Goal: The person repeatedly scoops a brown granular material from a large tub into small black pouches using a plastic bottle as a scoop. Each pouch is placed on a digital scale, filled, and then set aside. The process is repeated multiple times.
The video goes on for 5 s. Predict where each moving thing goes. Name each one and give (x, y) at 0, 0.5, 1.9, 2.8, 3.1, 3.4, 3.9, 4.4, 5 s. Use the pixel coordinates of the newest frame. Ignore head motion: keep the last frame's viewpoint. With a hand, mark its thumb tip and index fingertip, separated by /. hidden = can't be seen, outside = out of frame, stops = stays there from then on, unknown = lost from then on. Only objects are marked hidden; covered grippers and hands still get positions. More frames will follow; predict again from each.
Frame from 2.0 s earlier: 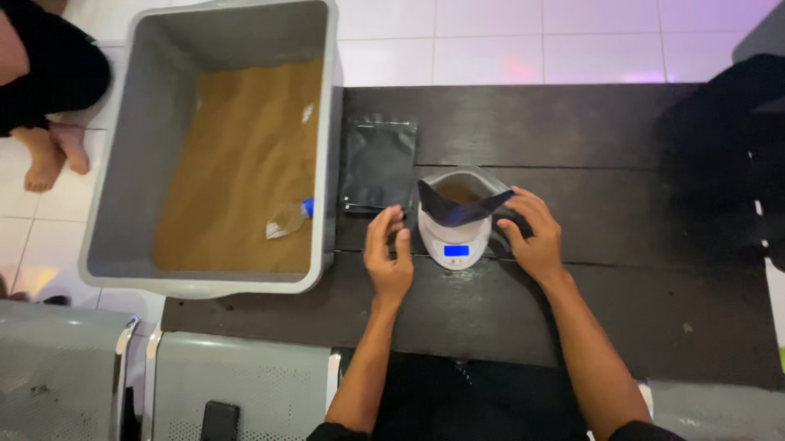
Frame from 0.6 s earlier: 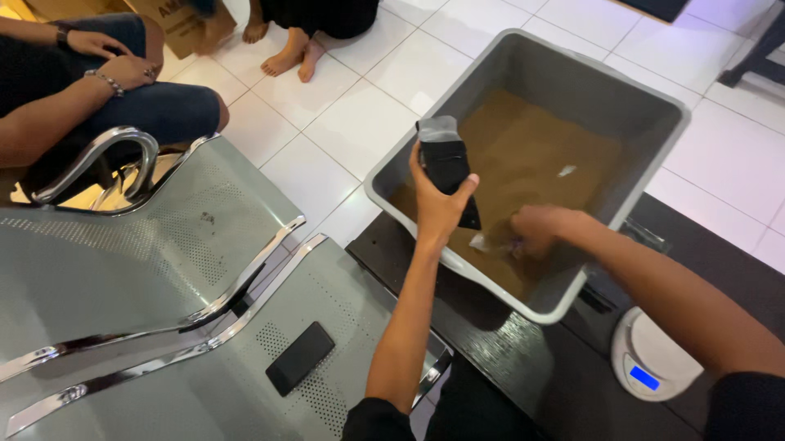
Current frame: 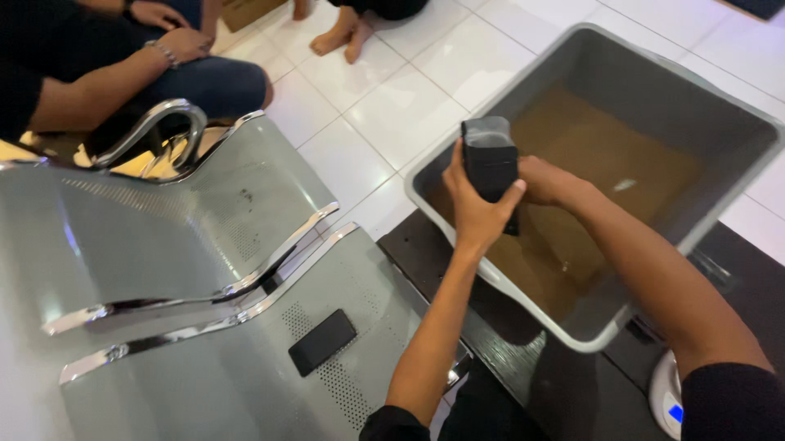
black stand-up pouch: (491, 164) (532, 185) (599, 192) (761, 386) (760, 387) (760, 387) (760, 387) (736, 317) (507, 174)
cut plastic bottle scoop with blue cap: (580, 202) (638, 162) (571, 260) (571, 260) (571, 260) (571, 260) (571, 260) (571, 260) (558, 252)
left hand: (523, 189)/(458, 142) (533, 219)/(508, 152) (625, 239)/(573, 146) (740, 392)/(751, 335) (649, 372)/(670, 329) (635, 361)/(655, 325) (736, 416)/(722, 344) outside/(720, 273) (534, 209)/(485, 149)
right hand: (508, 193)/(499, 182) (662, 185)/(668, 154) (601, 259)/(608, 230) (765, 415)/outside outside outside (763, 418)/outside (729, 363)/(737, 369) (591, 263)/(578, 248)

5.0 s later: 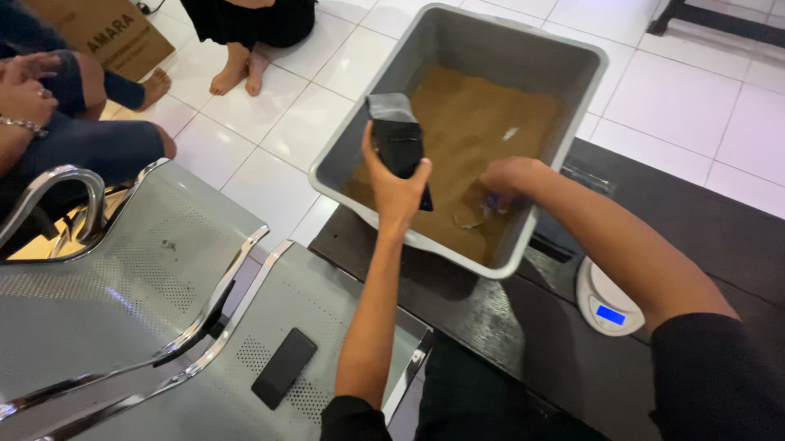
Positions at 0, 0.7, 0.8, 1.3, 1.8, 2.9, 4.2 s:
black stand-up pouch: (397, 141) (449, 154) (451, 155) (443, 150) (520, 134) (643, 266) (617, 242)
cut plastic bottle scoop with blue cap: (477, 208) (529, 95) (511, 103) (514, 100) hidden (486, 212) (486, 212)
left hand: (429, 165)/(370, 122) (452, 186)/(421, 133) (454, 189)/(424, 133) (455, 182)/(414, 129) (562, 173)/(481, 103) (564, 270)/(571, 236) (605, 267)/(594, 236)
right hand: (506, 209)/(493, 200) (560, 104)/(546, 75) (539, 111)/(525, 84) (542, 96)/(523, 84) (530, 213)/(543, 171) (687, 299)/(695, 277) (624, 299)/(673, 256)

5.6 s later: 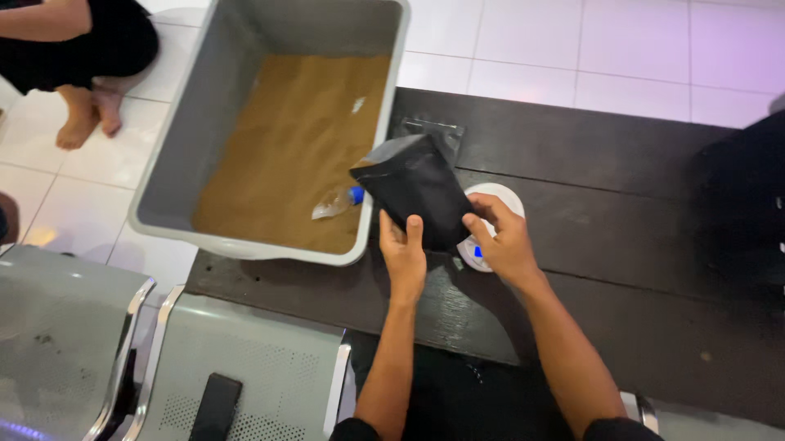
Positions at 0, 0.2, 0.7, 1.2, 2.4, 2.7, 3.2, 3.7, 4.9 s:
black stand-up pouch: (415, 190) (475, 198) (505, 206) (502, 204) (519, 213) (512, 217) (515, 220) (524, 219) (515, 221)
left hand: (417, 212)/(391, 196) (468, 215)/(453, 189) (423, 230)/(439, 183) (458, 228)/(444, 183) (512, 223)/(505, 203) (504, 223)/(499, 201) (512, 207)/(504, 198) (524, 208)/(521, 205) (496, 208)/(509, 197)
right hand: (467, 216)/(468, 200) (506, 213)/(506, 207) (571, 221)/(568, 196) (547, 228)/(552, 203) (510, 222)/(519, 208) (517, 215)/(523, 209) (513, 208)/(521, 202) (522, 206)/(529, 205) (535, 204)/(529, 199)

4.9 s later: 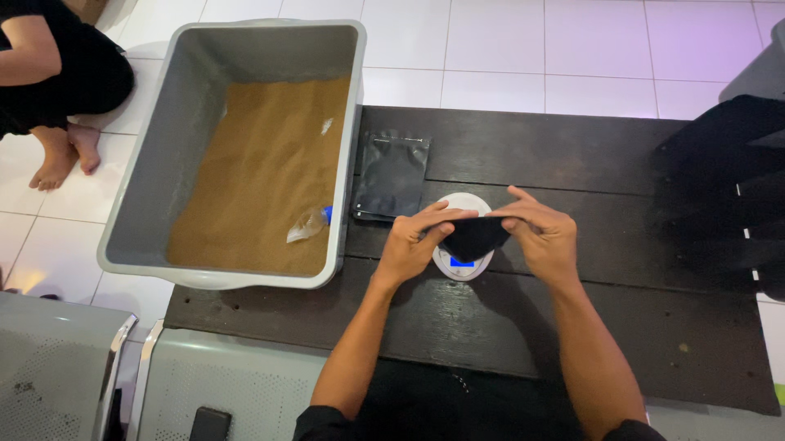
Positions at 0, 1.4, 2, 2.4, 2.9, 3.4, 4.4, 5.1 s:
black stand-up pouch: (475, 235) (626, 253) (737, 292) (743, 289) hidden hidden hidden hidden
black stand-up pouch: (391, 176) (391, 176) (391, 176) (391, 176) (391, 176) (394, 174) (465, 177) (413, 198)
left hand: (458, 223)/(470, 212) (599, 262)/(607, 230) (697, 293)/(720, 267) (661, 290)/(671, 264) (396, 233)/(397, 222) (379, 231)/(378, 220) (396, 220)/(360, 191) (423, 250)/(415, 224)
right hand: (497, 215)/(492, 211) (603, 274)/(651, 250) (708, 309)/(762, 307) (660, 312)/(678, 306) (413, 233)/(409, 205) (398, 215)/(394, 208) (503, 185)/(502, 192) (431, 263)/(434, 213)

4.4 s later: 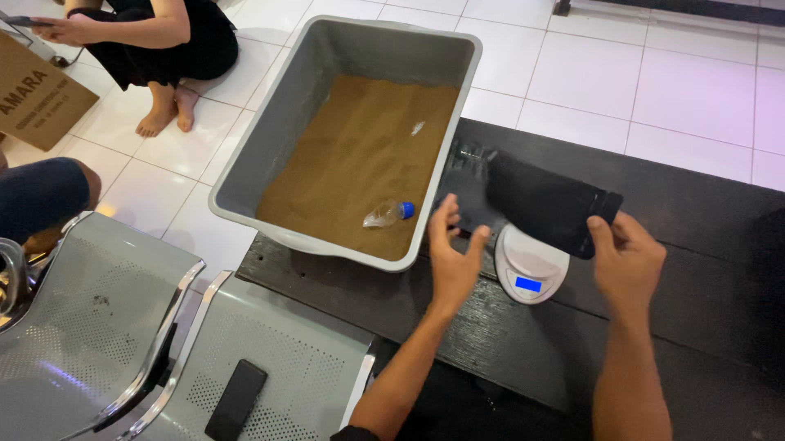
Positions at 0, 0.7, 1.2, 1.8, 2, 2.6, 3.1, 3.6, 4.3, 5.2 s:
black stand-up pouch: (549, 205) (501, 213) (504, 220) (507, 222) (507, 220) (530, 225) (545, 234) (543, 217) (553, 251) (571, 277)
left hand: (481, 230)/(451, 196) (514, 263)/(510, 237) (522, 270)/(510, 245) (526, 269)/(514, 249) (526, 268)/(515, 248) (526, 259)/(518, 258) (522, 268)/(517, 269) (551, 265)/(540, 281) (509, 214)/(503, 201) (508, 266)/(484, 265)
right hand: (595, 220)/(592, 226) (509, 279)/(524, 231) (514, 281)/(522, 240) (521, 281)/(526, 250) (526, 280)/(528, 254) (535, 256)/(534, 261) (538, 265)/(541, 268) (552, 258)/(556, 270) (570, 286)/(572, 310) (612, 283)/(615, 287)

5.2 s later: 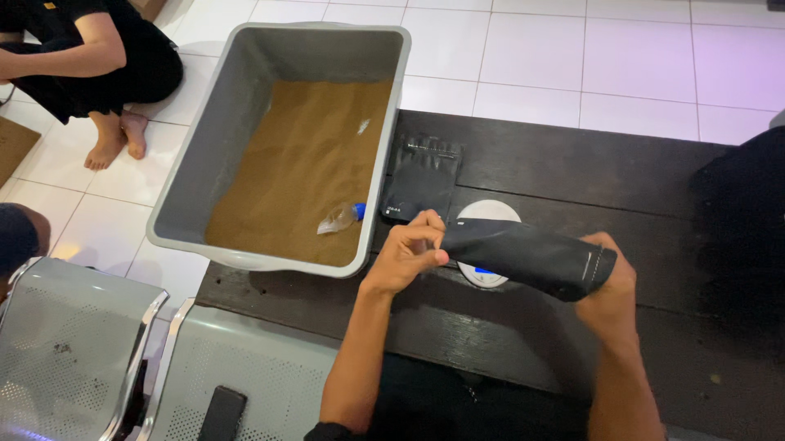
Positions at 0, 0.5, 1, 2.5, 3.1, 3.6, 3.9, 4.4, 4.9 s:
black stand-up pouch: (525, 256) (517, 238) (520, 249) (504, 237) (500, 260) (526, 260) (501, 252) (328, 226) (188, 207)
left hand: (457, 256)/(435, 258) (443, 224)/(433, 229) (451, 242)/(444, 245) (432, 254)/(429, 256) (420, 246)/(413, 244) (442, 254)/(432, 215) (413, 228)/(418, 216) (344, 256)/(312, 181) (141, 213)/(162, 176)
right hand: (562, 257)/(565, 261) (547, 258)/(557, 258) (569, 275)/(565, 262) (549, 262)/(553, 249) (569, 284)/(566, 294) (589, 300)/(594, 304) (578, 285)/(567, 293) (374, 241)/(364, 245) (364, 225)/(364, 211)

